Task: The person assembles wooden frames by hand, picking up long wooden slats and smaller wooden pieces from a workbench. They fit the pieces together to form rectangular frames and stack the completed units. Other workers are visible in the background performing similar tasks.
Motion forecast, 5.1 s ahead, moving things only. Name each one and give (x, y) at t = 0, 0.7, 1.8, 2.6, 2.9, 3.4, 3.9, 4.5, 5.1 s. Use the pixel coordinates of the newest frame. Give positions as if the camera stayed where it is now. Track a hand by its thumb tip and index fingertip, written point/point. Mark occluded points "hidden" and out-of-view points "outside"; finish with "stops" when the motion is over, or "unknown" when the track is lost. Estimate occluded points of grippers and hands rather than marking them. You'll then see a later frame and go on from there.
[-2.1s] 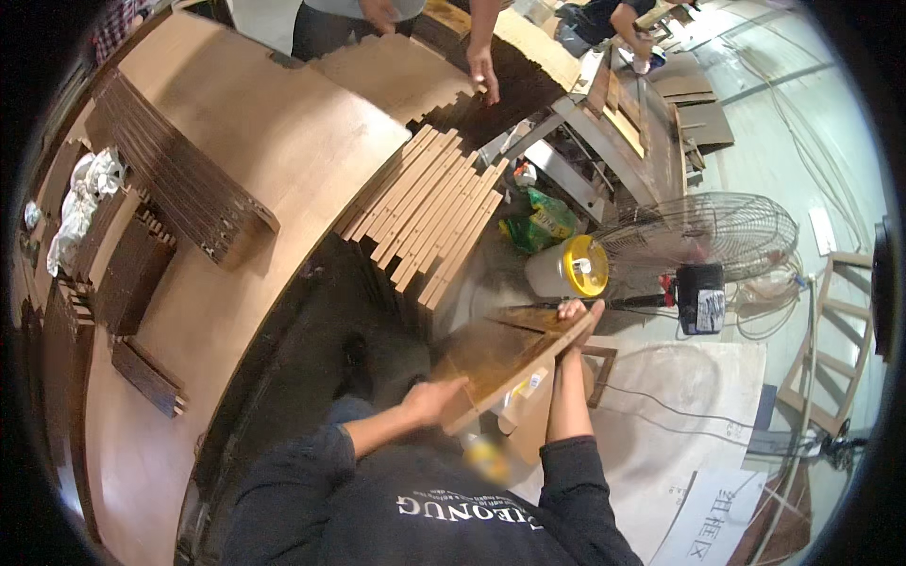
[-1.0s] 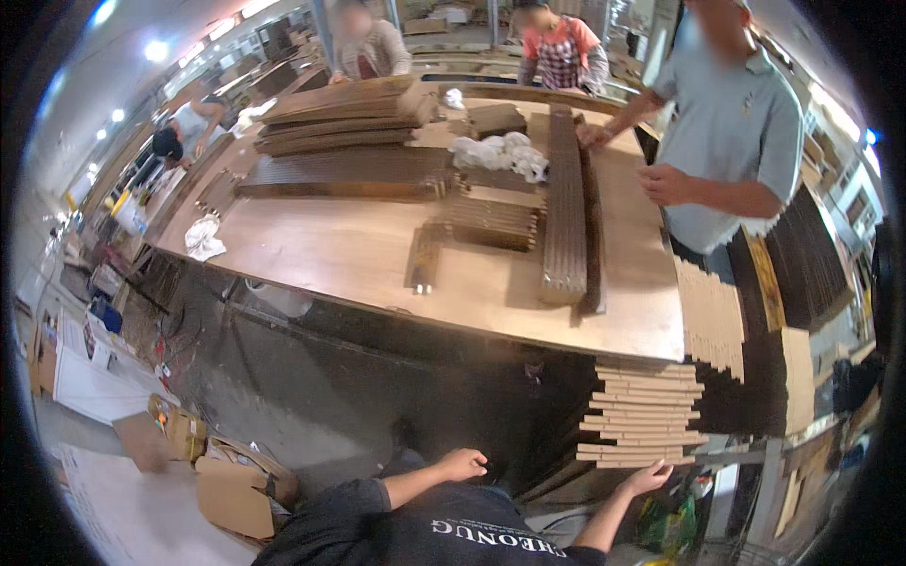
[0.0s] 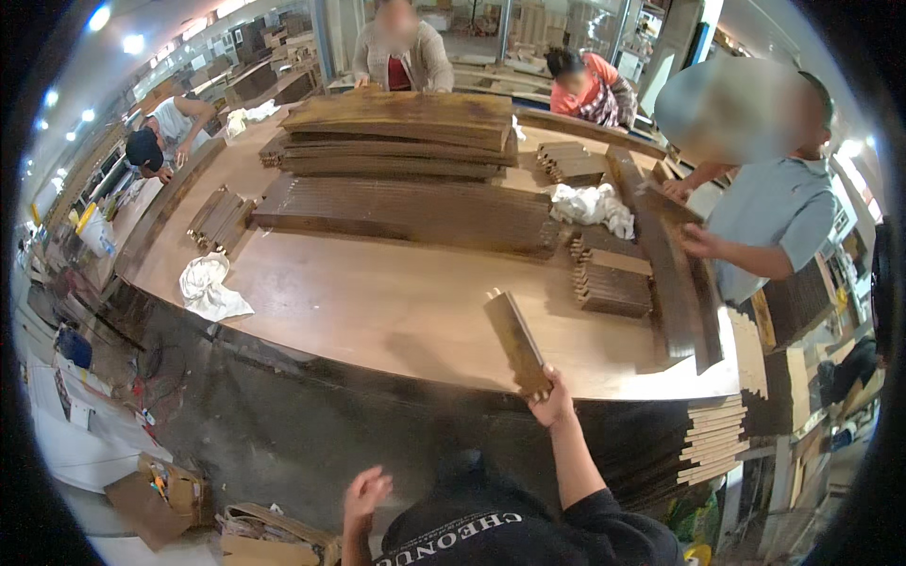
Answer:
short wooden piece with dowels: (517, 344) (310, 311) (238, 265) stops
long dark wooden slat: hidden hidden (410, 253) (424, 271) (415, 263) (403, 242) stops
short wooden piece with dowels: hidden hidden hidden (624, 353) (593, 338) (505, 274) (517, 265) (520, 255) (529, 272)
left hand: (379, 481)/(379, 470) (310, 313)/(327, 309) (406, 272)/(402, 258) (400, 275)/(394, 259) (402, 275)/(398, 262) (497, 300)/(496, 281) (492, 303)/(492, 292) (514, 270)/(517, 264) (517, 277)/(522, 269)
right hand: (545, 366)/(532, 366) (547, 263)/(579, 262) (582, 313)/(611, 339) (588, 372)/(600, 362) (612, 346)/(616, 331) (536, 246)/(539, 236) (517, 241)/(548, 230) (521, 306)/(529, 300) (530, 307)/(536, 299)

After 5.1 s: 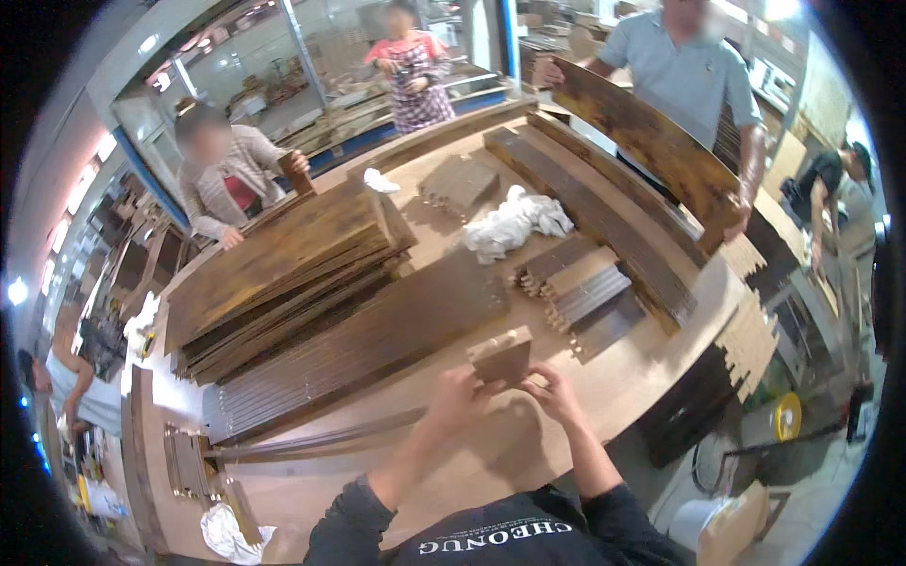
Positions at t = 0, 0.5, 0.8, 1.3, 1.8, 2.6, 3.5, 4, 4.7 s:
short wooden piece with dowels: (501, 359) (549, 364) (591, 351) (584, 349) (585, 345) (605, 322) (603, 326) (602, 330) (590, 344)
thin dark wooden panel: hidden (272, 261) (272, 261) (272, 261) (273, 257) (478, 332) (492, 381) (479, 387) (395, 412)
left hand: (497, 385)/(497, 373) (430, 357)/(420, 317) (263, 295)/(251, 257) (282, 298)/(253, 255) (274, 290)/(274, 278) (288, 372)/(318, 344) (397, 401)/(425, 376) (347, 424)/(349, 368) (312, 421)/(277, 385)
right hand: (522, 384)/(523, 371) (517, 374)/(558, 336) (563, 366)/(603, 329) (553, 363)/(591, 324) (557, 361)/(592, 323) (581, 344)/(624, 290) (587, 318)/(607, 307) (598, 308)/(612, 309) (591, 317)/(608, 301)

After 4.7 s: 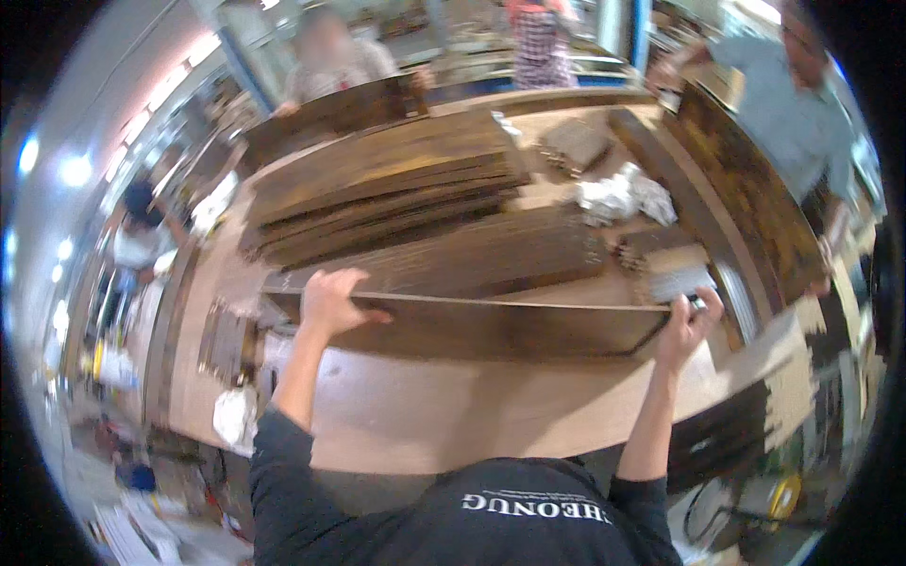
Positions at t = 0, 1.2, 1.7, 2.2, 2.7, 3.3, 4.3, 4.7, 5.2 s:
short wooden piece with dowels: (264, 400) (264, 400) (264, 400) (264, 400) (264, 400) (264, 400) (256, 336) (243, 331) (243, 328)
short wooden piece with dowels: (674, 323) (679, 320) (686, 329) (675, 334) (666, 334) (699, 336) (705, 323) (704, 328) (708, 330)
thin dark wooden panel: (488, 325) (397, 314) (401, 335) (376, 342) (328, 350) (515, 341) (523, 326) (520, 338) (521, 344)
left hand: (388, 321)/(363, 277) (322, 324)/(305, 315) (325, 352)/(309, 337) (309, 359)/(296, 347) (268, 340)/(270, 330) (277, 412)/(257, 393) (273, 355)/(251, 332) (261, 341)/(246, 317) (261, 335)/(248, 314)
right hand: (682, 297)/(699, 288) (696, 275)/(724, 278) (705, 286)/(728, 283) (709, 289)/(717, 290) (695, 293)/(702, 300) (730, 299)/(738, 290) (725, 285)/(738, 278) (724, 292)/(752, 289) (731, 290)/(746, 294)

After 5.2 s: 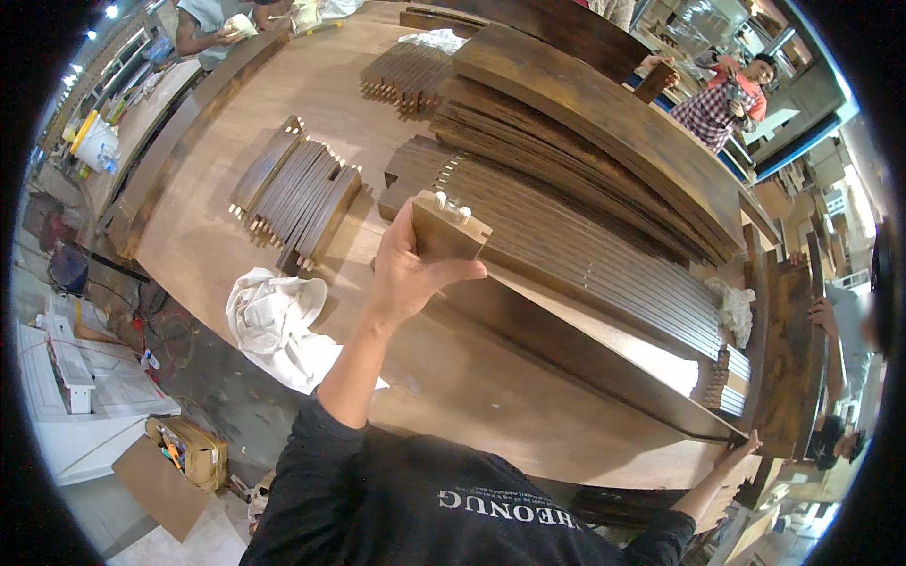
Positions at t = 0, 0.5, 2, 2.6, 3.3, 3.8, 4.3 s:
short wooden piece with dowels: (447, 236) (441, 250) (424, 266) (431, 280) (449, 261) (426, 250) (420, 267)
short wooden piece with dowels: (722, 441) (722, 440) (720, 435) (722, 425) (725, 442) (731, 455) (739, 455)
thin dark wooden panel: (583, 350) (581, 343) (585, 338) (586, 331) (582, 351) (550, 404) (536, 385)
left hand: (481, 270)/(459, 215) (468, 273)/(451, 228) (464, 265)/(437, 229) (459, 289)/(430, 255) (481, 271)/(455, 233) (442, 242)/(419, 212) (450, 294)/(425, 247)

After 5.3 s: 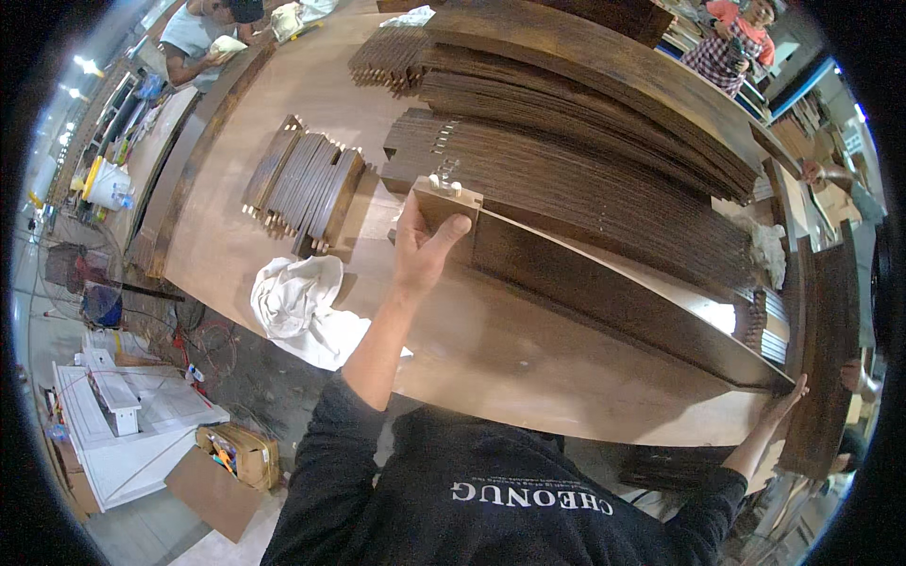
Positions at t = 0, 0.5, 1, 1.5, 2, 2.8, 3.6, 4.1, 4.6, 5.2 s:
short wooden piece with dowels: (447, 218) (444, 211) (436, 215) (435, 219) (456, 220) (423, 211) (435, 201) (442, 221) (409, 212) (346, 194)
long dark wooden slat: (569, 317) (569, 317) (569, 317) (569, 317) (569, 317) (569, 317) (569, 317) (569, 317) (569, 317) (608, 356)
thin dark wooden panel: (612, 297) (609, 298) (606, 312) (603, 318) (626, 309) (601, 307) (632, 329) (607, 321) (656, 336) (664, 347)
left hand: (468, 220)/(450, 191) (485, 219)/(451, 191) (472, 234)/(439, 197) (469, 233)/(428, 196) (494, 241)/(454, 207) (456, 223)/(425, 191) (467, 217)/(439, 183) (465, 240)/(438, 207) (433, 224)/(417, 188) (358, 185)/(343, 161)
right hand: (804, 379)/(804, 375) (800, 385)/(801, 380) (801, 390)/(797, 386) (802, 392)/(794, 389) (801, 379)/(804, 381) (804, 295)/(869, 213) (454, 220)/(473, 208) (449, 232)/(464, 218) (635, 281)/(675, 249) (788, 394)/(788, 391)

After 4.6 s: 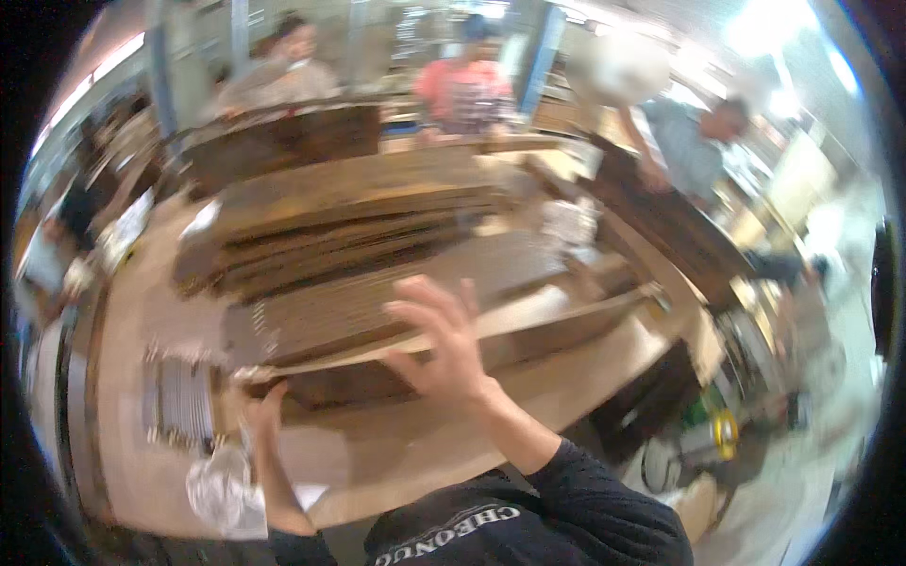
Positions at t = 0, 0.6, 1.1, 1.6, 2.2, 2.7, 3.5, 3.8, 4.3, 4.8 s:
short wooden piece with dowels: (262, 386) (213, 393) (240, 416) (231, 457) hidden hidden hidden hidden hidden hidden
long dark wooden slat: (422, 395) (469, 397) (450, 401) (437, 434) (468, 407) (455, 421) (491, 393) (486, 390) (475, 402) (479, 404)
short wooden piece with dowels: (641, 301) (641, 307) (647, 316) (652, 332) (640, 348) (630, 352) (646, 311) (637, 308) stops
thin dark wooden panel: (493, 355) (497, 358) (455, 386) (439, 421) (498, 422) (472, 435) (521, 358) (512, 356) (495, 367) (499, 369)
long dark wooden slat: hidden hidden hidden hidden (420, 318) (444, 346) (534, 277) (541, 290) (539, 308) (535, 308)
left hand: (282, 387)/(257, 365) (217, 382)/(199, 369) (258, 417)/(237, 402) (235, 449)/(174, 410) (359, 345)/(350, 333) (379, 388)/(383, 352) (376, 350)/(384, 286) (366, 366)/(380, 300) (361, 377)/(381, 314) (355, 372)/(376, 307)
right hand: (409, 336)/(416, 298) (649, 291)/(651, 289) (660, 307)/(653, 301) (656, 332)/(645, 322) (652, 362)/(649, 344) (651, 352)/(639, 341) (624, 307)/(645, 299) (615, 302)/(636, 295) stops

